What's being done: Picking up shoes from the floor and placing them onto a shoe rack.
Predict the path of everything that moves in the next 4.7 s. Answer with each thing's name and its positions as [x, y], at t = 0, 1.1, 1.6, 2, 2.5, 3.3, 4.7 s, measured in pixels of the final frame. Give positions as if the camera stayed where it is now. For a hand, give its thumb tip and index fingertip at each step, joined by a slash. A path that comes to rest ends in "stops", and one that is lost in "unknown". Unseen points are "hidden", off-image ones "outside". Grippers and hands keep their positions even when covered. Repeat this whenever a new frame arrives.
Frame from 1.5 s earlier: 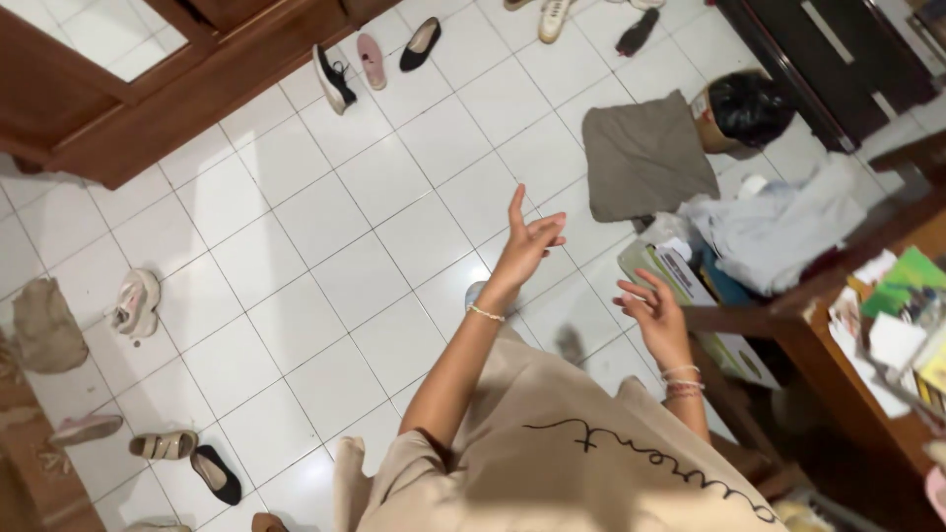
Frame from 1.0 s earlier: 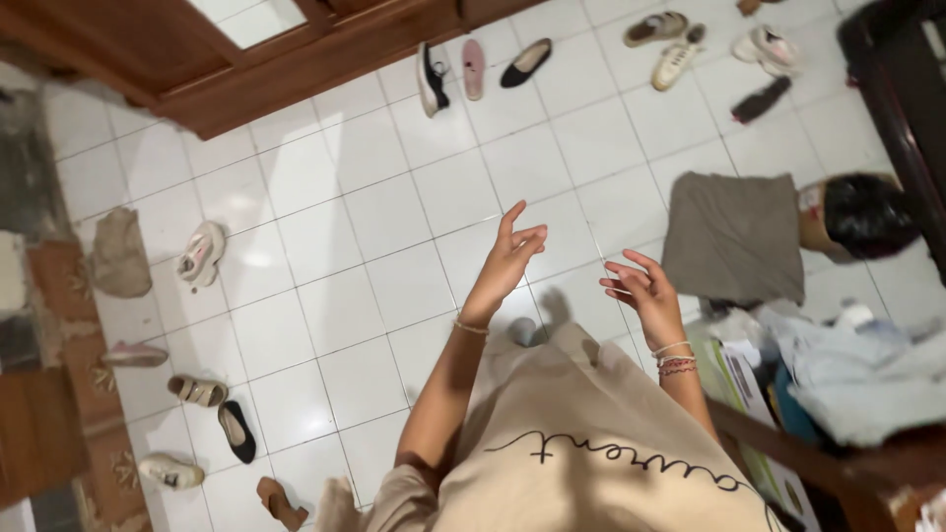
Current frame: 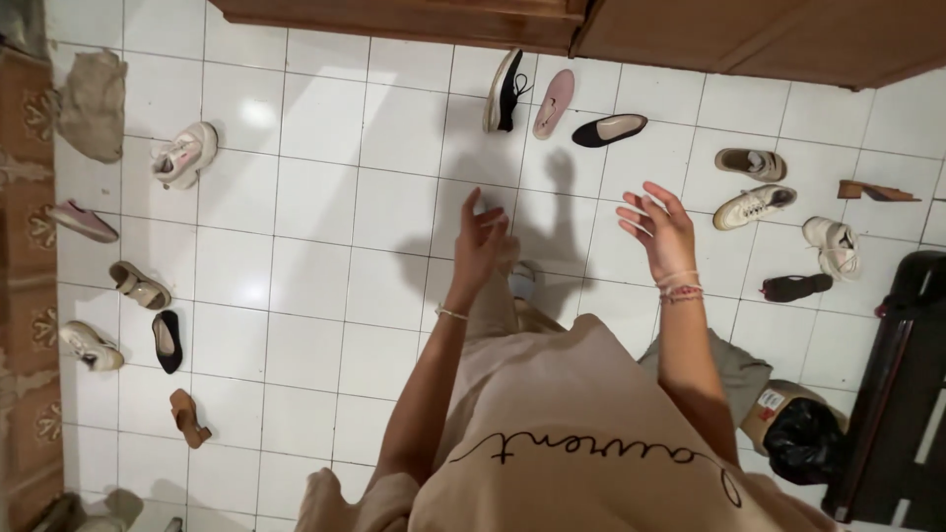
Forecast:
black sneaker with white sole: [506, 90] [506, 90] [506, 90] [528, 132] [499, 184] [617, 193] outside
left hand: [502, 220]/[477, 189] [495, 176]/[497, 168] [506, 156]/[508, 149] [497, 156]/[499, 145] [492, 210]/[500, 177] [564, 188]/[589, 187] outside
right hand: [648, 201]/[644, 187] [551, 156]/[552, 152] [534, 139]/[555, 128] [522, 144]/[531, 137] [489, 187]/[501, 175] [578, 222]/[589, 204] outside

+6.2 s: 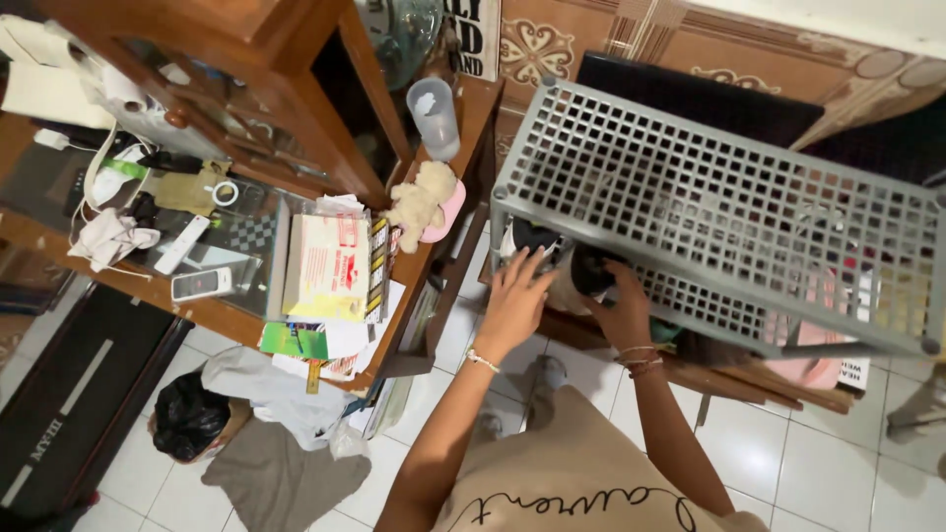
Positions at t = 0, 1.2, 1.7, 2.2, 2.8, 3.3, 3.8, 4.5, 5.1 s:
black sneaker with white sole: [593, 270] [571, 270] [575, 267] [574, 265] [574, 269] [567, 265] [567, 265] hidden hidden
left hand: [544, 299]/[556, 268] [546, 269]/[549, 243] [543, 260]/[559, 240] [544, 257]/[559, 239] [544, 295]/[564, 250] [535, 364]/[544, 314] [600, 434]/[604, 375] outside outside
right hand: [583, 297]/[606, 265] [567, 279]/[592, 245] [572, 280]/[588, 245] [575, 283]/[588, 251] [572, 289]/[593, 252] [537, 361]/[556, 313] [621, 454]/[680, 432] outside outside

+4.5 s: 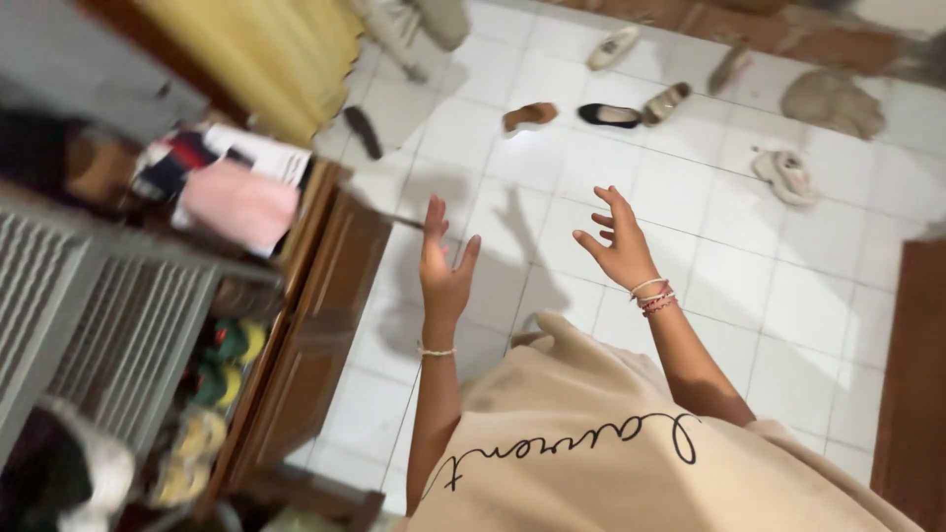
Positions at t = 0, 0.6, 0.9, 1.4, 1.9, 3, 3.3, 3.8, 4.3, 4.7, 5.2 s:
white lace-up sneaker: [613, 47] [613, 47] [613, 47] [613, 47] [613, 47] [613, 47] [613, 47] [624, 39] [606, 21] outside [578, 72]
left hand: [477, 239]/[432, 196] [600, 148]/[578, 92] [617, 120]/[600, 69] [623, 70]/[611, 37] outside [615, 67]/[604, 54] [615, 57]/[609, 39] [617, 51]/[611, 31] [601, 36]/[609, 6] [614, 32]/outside [655, 56]/[623, 60]
right hand: [575, 235]/[598, 186] [672, 197]/[706, 167] [678, 178]/[704, 159] [659, 120]/[671, 106] [688, 37]/[697, 28] [620, 60]/[622, 51] [610, 49]/[621, 41] [624, 49]/[634, 37] [638, 44]/[632, 36] [642, 17]/[629, 7] [642, 52]/[627, 47]

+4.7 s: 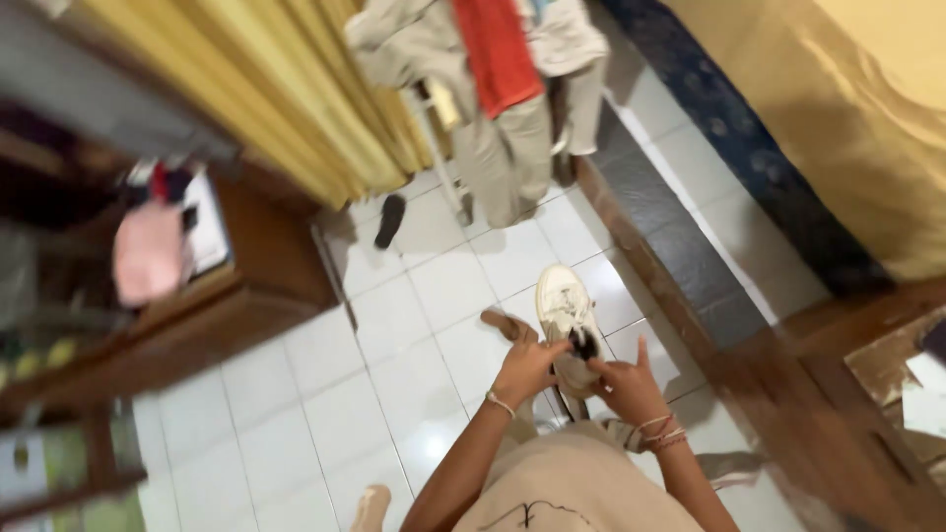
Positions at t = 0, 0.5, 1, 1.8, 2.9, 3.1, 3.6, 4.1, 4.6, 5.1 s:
white lace-up sneaker: [569, 325] [450, 421] outside outside outside outside outside outside stops
left hand: [555, 378]/[569, 347] [524, 465]/[487, 442] outside outside outside outside outside outside outside outside
right hand: [596, 386]/[589, 367] [531, 440]/[514, 426] outside outside outside outside outside outside outside outside

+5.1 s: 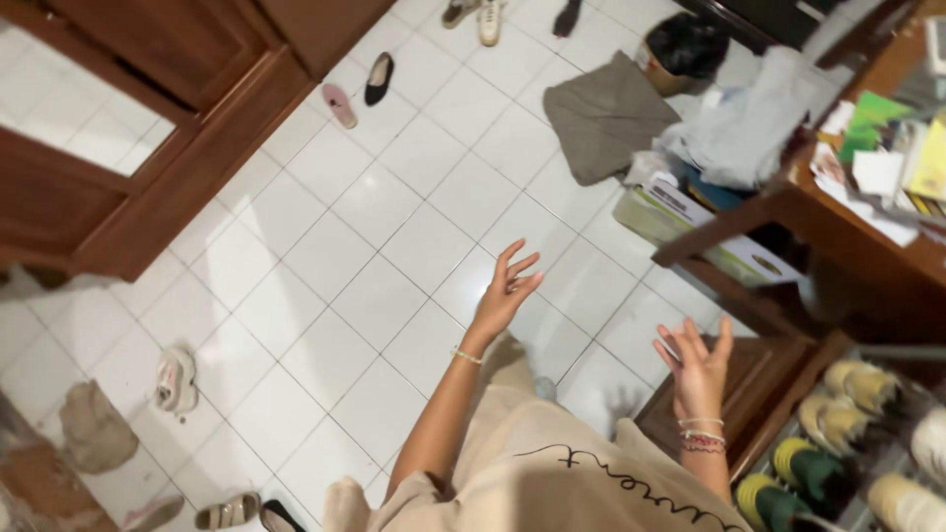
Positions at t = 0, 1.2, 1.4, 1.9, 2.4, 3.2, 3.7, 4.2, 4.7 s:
white lace-up sneaker: [489, 21] [489, 21] [489, 21] [489, 21] [489, 21] [489, 21] [489, 21] [489, 21] [517, 16]
left hand: [543, 278]/[525, 242] [461, 79]/[440, 66] [474, 47]/[453, 39] outside outside outside outside outside outside
right hand: [680, 336]/[728, 319] [532, 97]/[558, 79] [548, 69]/[570, 53] outside outside outside outside outside outside

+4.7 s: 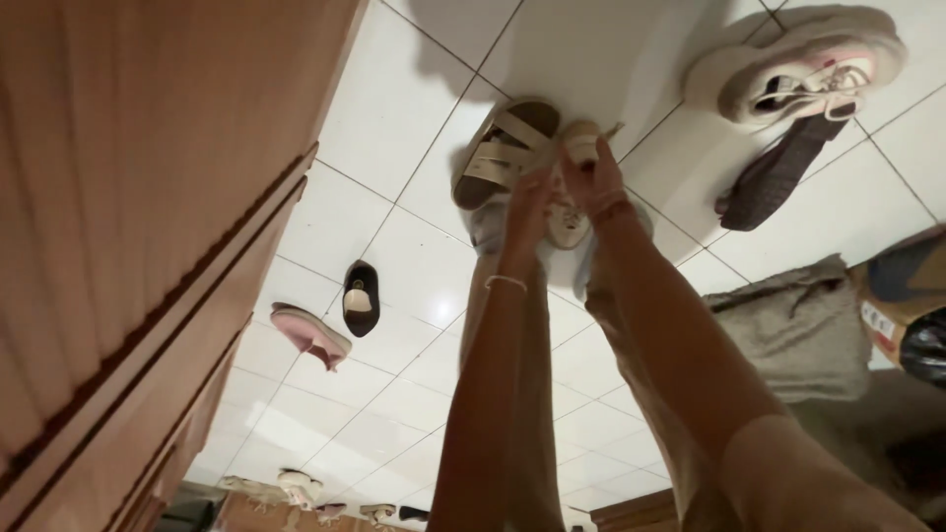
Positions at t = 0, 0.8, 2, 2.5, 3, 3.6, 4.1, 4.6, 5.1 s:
white lace-up sneaker: [573, 185] [546, 233] [670, 283] [649, 428] outside outside outside outside outside
left hand: [554, 179]/[558, 174] [606, 340]/[619, 295] outside outside outside outside outside outside outside
right hand: [605, 138]/[585, 134] [589, 339]/[592, 301] [695, 492]/[721, 486] outside outside outside outside outside outside

